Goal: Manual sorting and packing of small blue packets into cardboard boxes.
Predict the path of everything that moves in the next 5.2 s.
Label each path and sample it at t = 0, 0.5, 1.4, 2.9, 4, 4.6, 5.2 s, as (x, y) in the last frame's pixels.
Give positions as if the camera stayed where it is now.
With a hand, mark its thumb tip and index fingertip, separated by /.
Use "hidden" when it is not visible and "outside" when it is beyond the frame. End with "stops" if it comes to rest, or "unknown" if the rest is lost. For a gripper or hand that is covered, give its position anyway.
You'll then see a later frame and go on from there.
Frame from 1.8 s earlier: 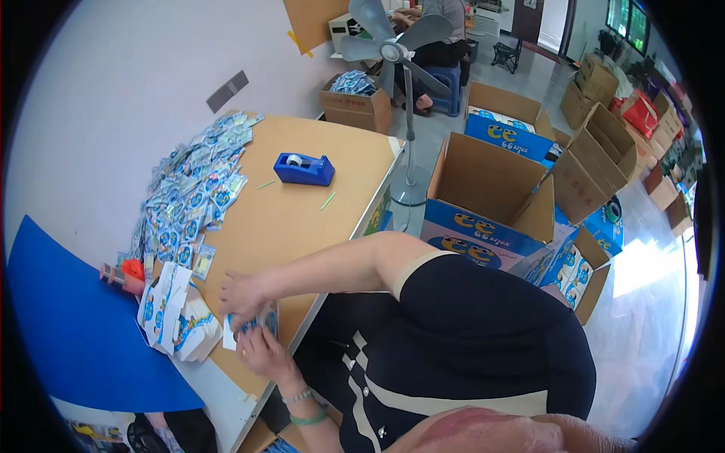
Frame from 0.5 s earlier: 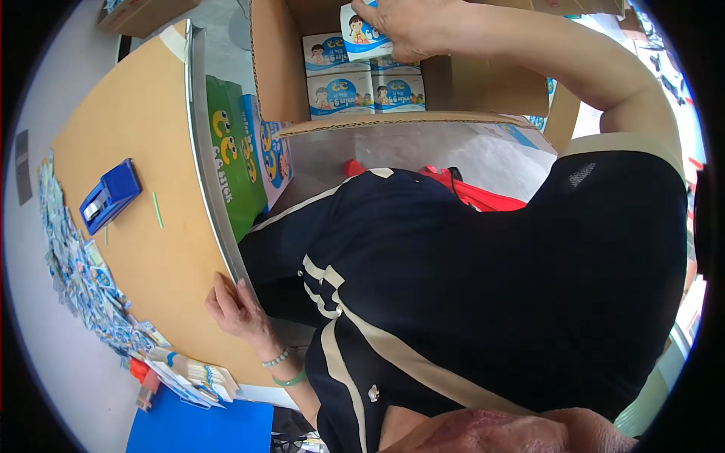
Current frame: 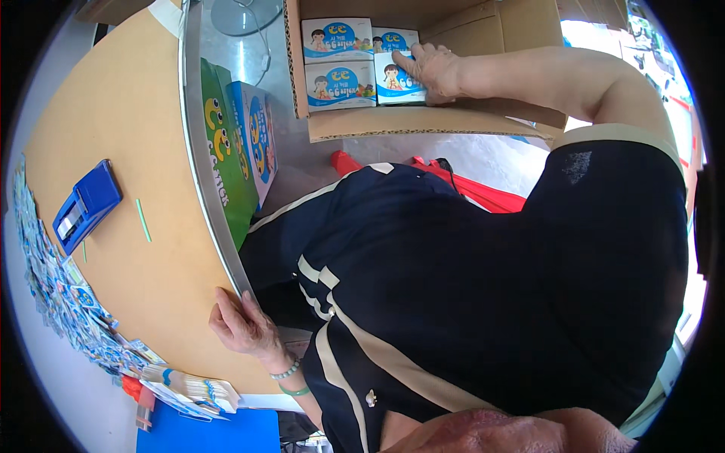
white and blue folding box with open lid: (177, 393) (177, 393) (177, 393) (164, 391) (143, 321) (162, 315) (163, 314)
right hand: (433, 95)/(401, 53) (372, 101)/(373, 94) (277, 45)/(241, 19) (233, 382)/(206, 409) (214, 333)/(182, 306) (210, 343)/(177, 329) (213, 347)/(184, 328)

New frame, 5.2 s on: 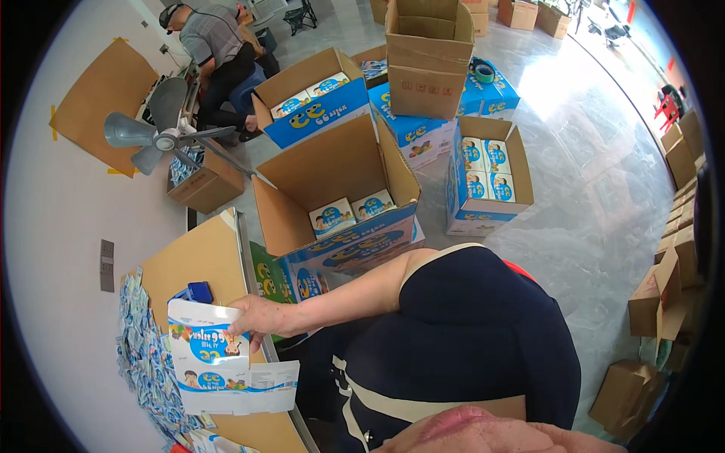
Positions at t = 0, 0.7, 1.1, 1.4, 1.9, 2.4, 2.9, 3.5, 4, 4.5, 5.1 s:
white and blue folding box with open lid: (221, 362) (228, 367) (233, 396) (226, 391) (233, 408) (226, 438) outside outside (239, 447) (238, 440) (236, 441)
left hand: (220, 426)/(219, 405) (224, 405)/(216, 398) (232, 438)/(228, 437) (234, 443)/(228, 432) (245, 431)/(241, 426) (228, 440)/(229, 435) (234, 444)/(230, 439) (234, 449)/(224, 448) outside (274, 448)/(266, 445) (247, 447)/outside
right hand: (228, 331)/(222, 330) (236, 352)/(231, 351) (239, 361)/(235, 359) (240, 349)/(237, 346) (249, 364)/(249, 364) (200, 349)/(192, 351) (253, 417)/(241, 414) (234, 418)/(222, 423) (267, 431)/(254, 424) (262, 414)/(258, 405) (265, 421)/(260, 408)

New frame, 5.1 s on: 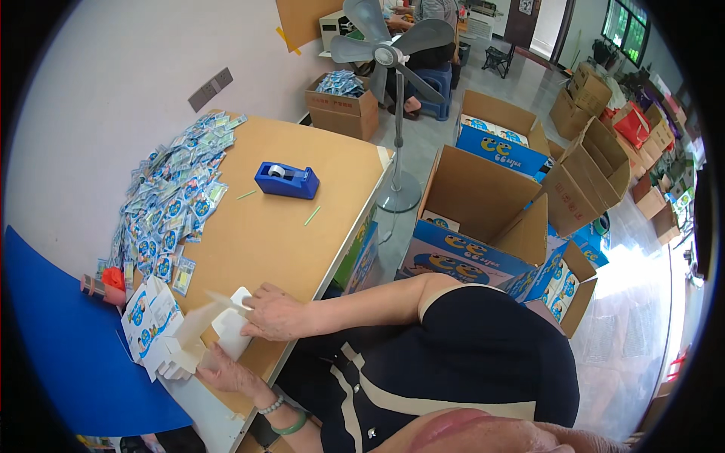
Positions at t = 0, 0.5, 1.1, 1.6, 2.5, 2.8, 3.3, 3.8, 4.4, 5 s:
white and blue folding box with open lid: (215, 332) (213, 331) (214, 329) (226, 329) (241, 323) (244, 338) (247, 341) (197, 408) (192, 412) (183, 417)
left hand: (210, 342)/(195, 347) (208, 356)/(188, 351) (198, 336)/(186, 325) (206, 342)/(201, 333) (209, 327)/(205, 320) (211, 333)/(216, 327) (218, 339)/(220, 336) (267, 409)/(258, 408) (207, 426)/(198, 422) (256, 382)/(260, 388)
right hand: (253, 336)/(256, 320) (259, 340)/(251, 325) (254, 332)/(251, 327) (234, 305)/(214, 296) (238, 303)/(222, 291) (244, 318)/(225, 300) (244, 283)/(251, 275) (212, 366)/(194, 349) (216, 393)/(207, 386) (181, 192)/(186, 173)

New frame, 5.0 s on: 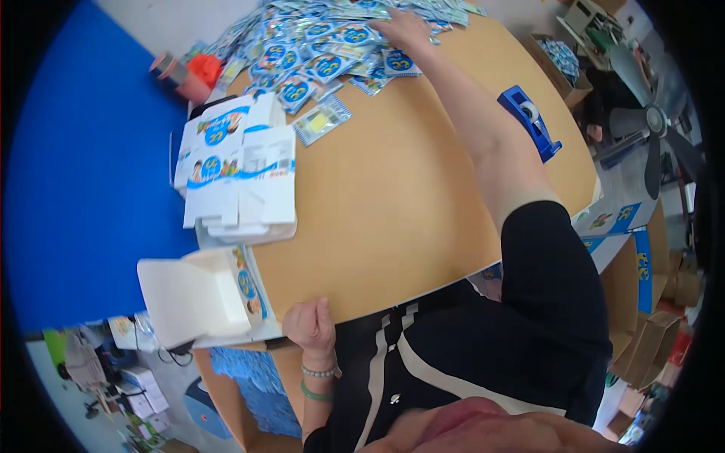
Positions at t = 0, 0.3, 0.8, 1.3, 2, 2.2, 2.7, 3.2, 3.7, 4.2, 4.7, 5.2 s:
stack of small blue packets: hidden hidden (333, 150) (330, 168) (332, 228) (346, 215) (347, 207) (328, 256) (336, 250) (322, 243) (307, 256) (339, 252)
small blue packet with clear back: hidden hidden hidden hidden hidden hidden hidden hidden (398, 168) (415, 152) (325, 253) (321, 248)
left hand: (327, 301)/(325, 308) (318, 296)/(317, 303) (322, 282)/(316, 291) (332, 204)/(305, 202) (332, 256)/(321, 238) (337, 240)/(331, 230) (341, 250)/(344, 233) (329, 265)/(327, 252) (337, 259)/(332, 247) (319, 271)/(310, 253) (306, 280)/(296, 265) (328, 282)/(325, 264)
right hand: (374, 23)/(391, 9) (376, 36)/(382, 25) (356, 140)/(361, 111) (438, 218)/(455, 202) (410, 199)/(410, 168) (423, 184)/(416, 168) (353, 238)/(350, 229) (368, 251)/(363, 239) (448, 179)/(445, 148) (423, 141)/(421, 118) (331, 265)/(320, 247) (344, 259)/(328, 244)

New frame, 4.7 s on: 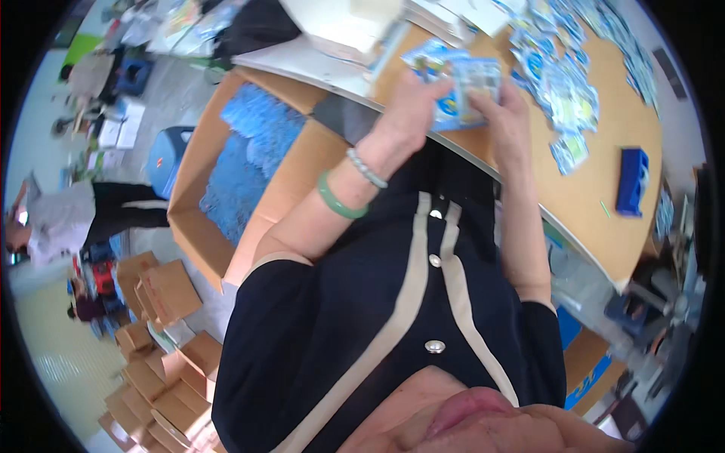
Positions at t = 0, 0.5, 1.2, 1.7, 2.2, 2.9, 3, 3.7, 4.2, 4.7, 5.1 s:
stack of small blue packets: (442, 85) (462, 109) (436, 103) (443, 99) (448, 80) (464, 108) (469, 111) (480, 115) (488, 118) (470, 105) (468, 93)
small blue packet with clear back: (569, 152) (569, 152) (569, 152) (569, 152) (569, 152) (569, 152) (569, 152) (569, 152) (569, 152) (589, 174) (557, 127)
small blue packet with clear back: (477, 88) (475, 83) hidden (472, 65) hidden hidden hidden hidden hidden hidden hidden
left hand: (457, 82)/(458, 68) (467, 101)/(473, 92) (436, 94)/(442, 87) (438, 88)/(444, 83) (459, 85)/(455, 79) (479, 115)/(484, 101) (488, 115)/(493, 105) (503, 111)/(496, 91) (507, 123)/(509, 110) (487, 104)/(490, 96) (480, 97)/(481, 83)

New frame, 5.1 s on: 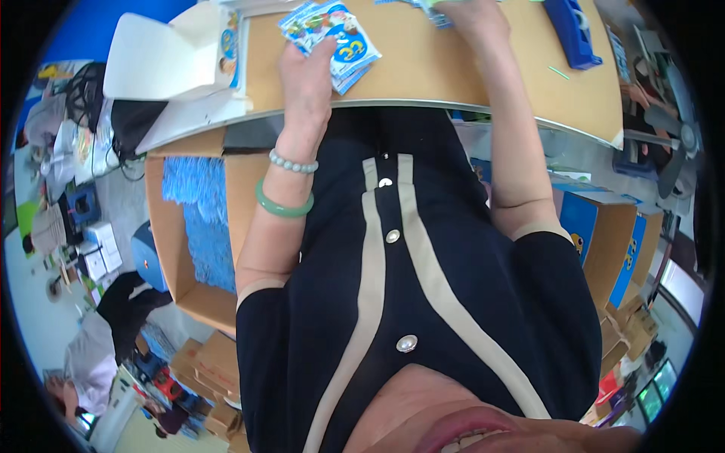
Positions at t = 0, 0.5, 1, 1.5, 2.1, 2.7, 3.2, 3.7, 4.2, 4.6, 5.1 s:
stack of small blue packets: (333, 42) (338, 45) (338, 43) (343, 42) (339, 41) (334, 39) (346, 30) (331, 56) (329, 54) (332, 56) (333, 50)
left hand: (332, 40)/(327, 27) (340, 31)/(340, 37) (339, 36)/(338, 37) (339, 36)/(335, 32) (338, 32)/(327, 37) (340, 18)/(336, 19) (339, 16)/(333, 27) (328, 39)/(314, 37) (325, 40)/(316, 33) (326, 40)/(318, 34) (335, 27)/(318, 29)
right hand: (452, 2)/outside (362, 52)/(364, 30) outside outside (359, 42)/(364, 25) (357, 48)/(353, 28) (368, 48)/(368, 22) (392, 17)/(400, 2) outside outside (365, 24)/(369, 3)

